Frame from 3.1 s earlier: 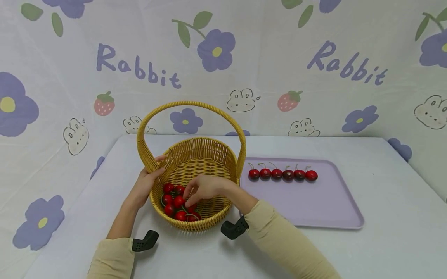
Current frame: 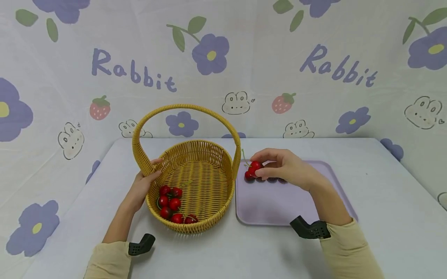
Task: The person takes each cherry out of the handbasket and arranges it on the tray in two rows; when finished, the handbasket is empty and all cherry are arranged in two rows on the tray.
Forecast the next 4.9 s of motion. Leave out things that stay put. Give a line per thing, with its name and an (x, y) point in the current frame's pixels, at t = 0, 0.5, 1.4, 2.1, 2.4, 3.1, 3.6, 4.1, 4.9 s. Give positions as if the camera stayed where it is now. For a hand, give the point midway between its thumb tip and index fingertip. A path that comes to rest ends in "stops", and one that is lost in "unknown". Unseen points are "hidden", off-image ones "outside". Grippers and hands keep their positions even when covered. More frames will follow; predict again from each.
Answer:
red cherry with stem: (256, 168) (285, 159) (308, 158) (317, 168) (318, 173) stops
right hand: (255, 164) (283, 155) (304, 155) (312, 162) (313, 167) (312, 171) (313, 170) (319, 164) (302, 149)

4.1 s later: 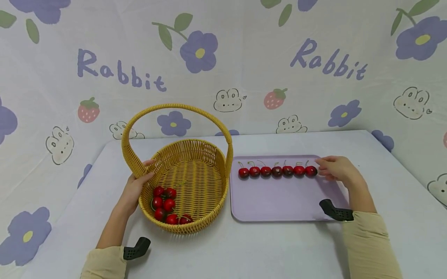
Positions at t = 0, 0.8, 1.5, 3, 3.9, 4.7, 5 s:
right hand: (312, 159) (294, 145) (269, 153) (218, 176) (191, 180) (190, 206) (191, 211)

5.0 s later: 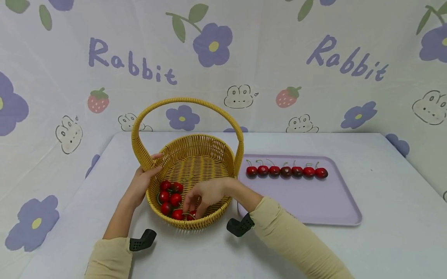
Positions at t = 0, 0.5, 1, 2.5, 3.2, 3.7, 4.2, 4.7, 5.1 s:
red cherry with stem: (192, 215) (192, 210) (190, 190) (253, 189) (259, 194) (256, 195) stops
right hand: (198, 208) (198, 204) (195, 186) (251, 184) (257, 187) (255, 187) (256, 188) (255, 188) (258, 184)

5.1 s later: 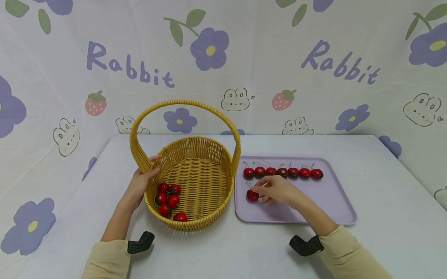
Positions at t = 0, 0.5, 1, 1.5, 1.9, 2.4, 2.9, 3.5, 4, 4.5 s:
red cherry with stem: (180, 217) (180, 217) (180, 217) (180, 217) (180, 217) (180, 217) (180, 217) (175, 215) (177, 213) (181, 199)
right hand: (255, 185) (256, 181) (243, 181) (216, 185) (198, 195) (194, 210) (191, 209) (184, 210) (183, 208) (184, 196)

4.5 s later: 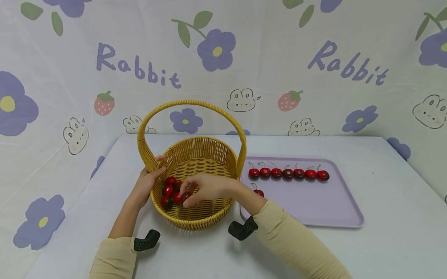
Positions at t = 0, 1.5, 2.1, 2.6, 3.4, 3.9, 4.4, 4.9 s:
red cherry with stem: (186, 198) (238, 198) (267, 195) (274, 194) (271, 195) stops
right hand: (190, 195) (238, 189) (264, 186) (271, 187) (268, 188) (268, 188) (268, 187) (274, 179)

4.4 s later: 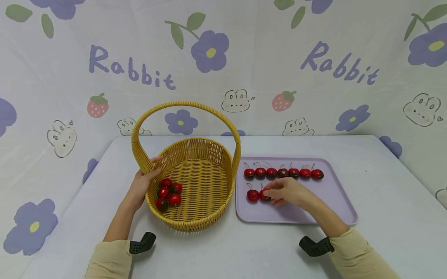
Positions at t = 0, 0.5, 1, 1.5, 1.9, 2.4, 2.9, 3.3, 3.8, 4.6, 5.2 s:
red cherry with stem: (175, 199) (175, 199) (175, 199) (175, 199) (175, 199) (175, 199) (175, 199) (175, 199) (174, 202) (173, 209) (176, 200)
right hand: (264, 187) (269, 179) (256, 182) (227, 183) (209, 178) (192, 183) (187, 185) (184, 186) (181, 192) (176, 207) (181, 192)

